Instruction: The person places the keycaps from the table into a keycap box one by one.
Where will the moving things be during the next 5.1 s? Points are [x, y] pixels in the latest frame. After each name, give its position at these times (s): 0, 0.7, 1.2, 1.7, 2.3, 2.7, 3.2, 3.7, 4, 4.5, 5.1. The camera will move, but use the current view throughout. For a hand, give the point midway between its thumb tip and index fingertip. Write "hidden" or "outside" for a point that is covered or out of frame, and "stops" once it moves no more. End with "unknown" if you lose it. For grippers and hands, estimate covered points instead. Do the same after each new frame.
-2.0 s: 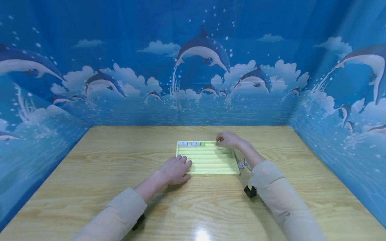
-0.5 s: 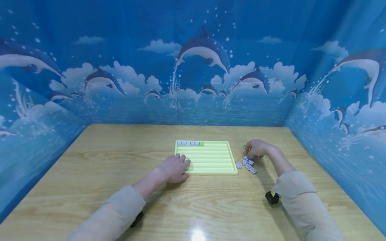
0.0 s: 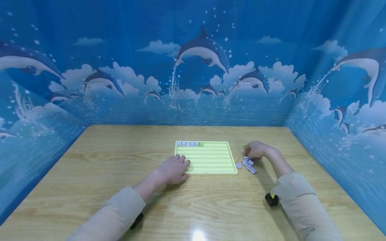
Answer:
pale lavender keycap: hidden [249, 155] [248, 153] [245, 150] [240, 147] [234, 146] [226, 145] [216, 143] [211, 141] [210, 142] [207, 142]
right hand: [248, 157] [248, 156] [248, 154] [243, 151] [238, 150] [232, 148] [224, 147] [214, 146] [209, 144] [208, 144] [206, 144]

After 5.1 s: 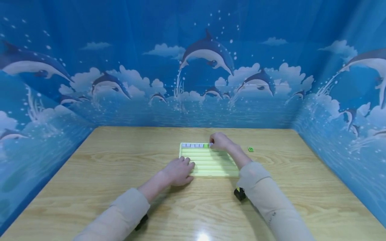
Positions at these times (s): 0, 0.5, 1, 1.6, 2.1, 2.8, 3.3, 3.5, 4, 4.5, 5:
right hand: [210, 146] [209, 146] [210, 147] [209, 147] [209, 146] [226, 147] [244, 142] [248, 145] [250, 149] stops

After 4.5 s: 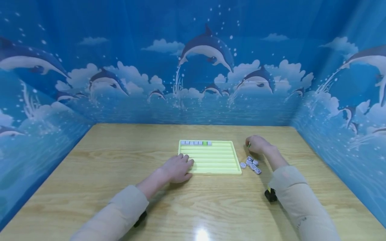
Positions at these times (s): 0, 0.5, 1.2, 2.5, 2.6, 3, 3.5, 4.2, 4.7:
green keycap: [249, 145] [250, 145] [246, 143] [225, 139] [223, 139] [217, 141] [214, 142] stops
right hand: [249, 148] [249, 145] [244, 145] [223, 140] [221, 141] [216, 143] stops

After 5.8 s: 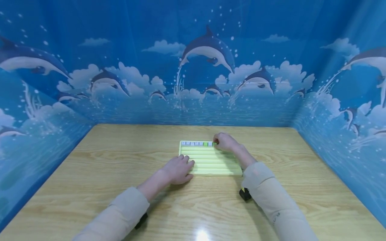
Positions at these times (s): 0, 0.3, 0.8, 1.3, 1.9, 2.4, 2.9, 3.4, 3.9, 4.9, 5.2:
pale lavender keycap: [250, 160] [250, 160] [250, 160] [250, 160] [250, 160] [247, 155] [245, 151] [235, 149] [230, 148] [223, 141] [221, 141]
right hand: [215, 145] [218, 142] [229, 144] [243, 153] [247, 161] [246, 152] [242, 151] [232, 149] [227, 149] [221, 142] [219, 141]

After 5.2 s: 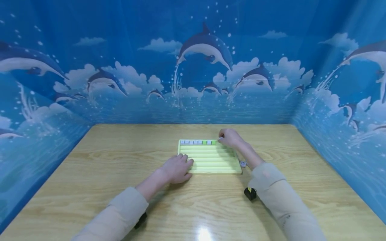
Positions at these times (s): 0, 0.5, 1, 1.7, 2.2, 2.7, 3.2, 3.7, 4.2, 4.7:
right hand: [218, 139] [220, 139] [221, 140] [218, 143] [218, 143] [217, 143] [223, 144] [233, 152] [241, 162] [241, 164]

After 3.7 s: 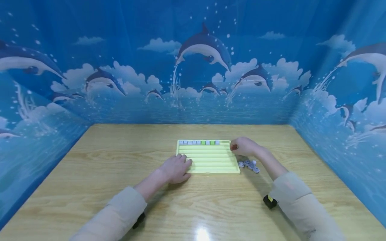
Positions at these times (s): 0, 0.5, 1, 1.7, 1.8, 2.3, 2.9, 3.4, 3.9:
pale lavender keycap: [241, 164] [241, 164] [240, 163] [239, 156] [239, 155] [235, 149] [232, 147] [230, 145] [229, 143]
right hand: [231, 152] [239, 162] [239, 165] [237, 157] [236, 156] [233, 151] [230, 148] [228, 146] [226, 145]

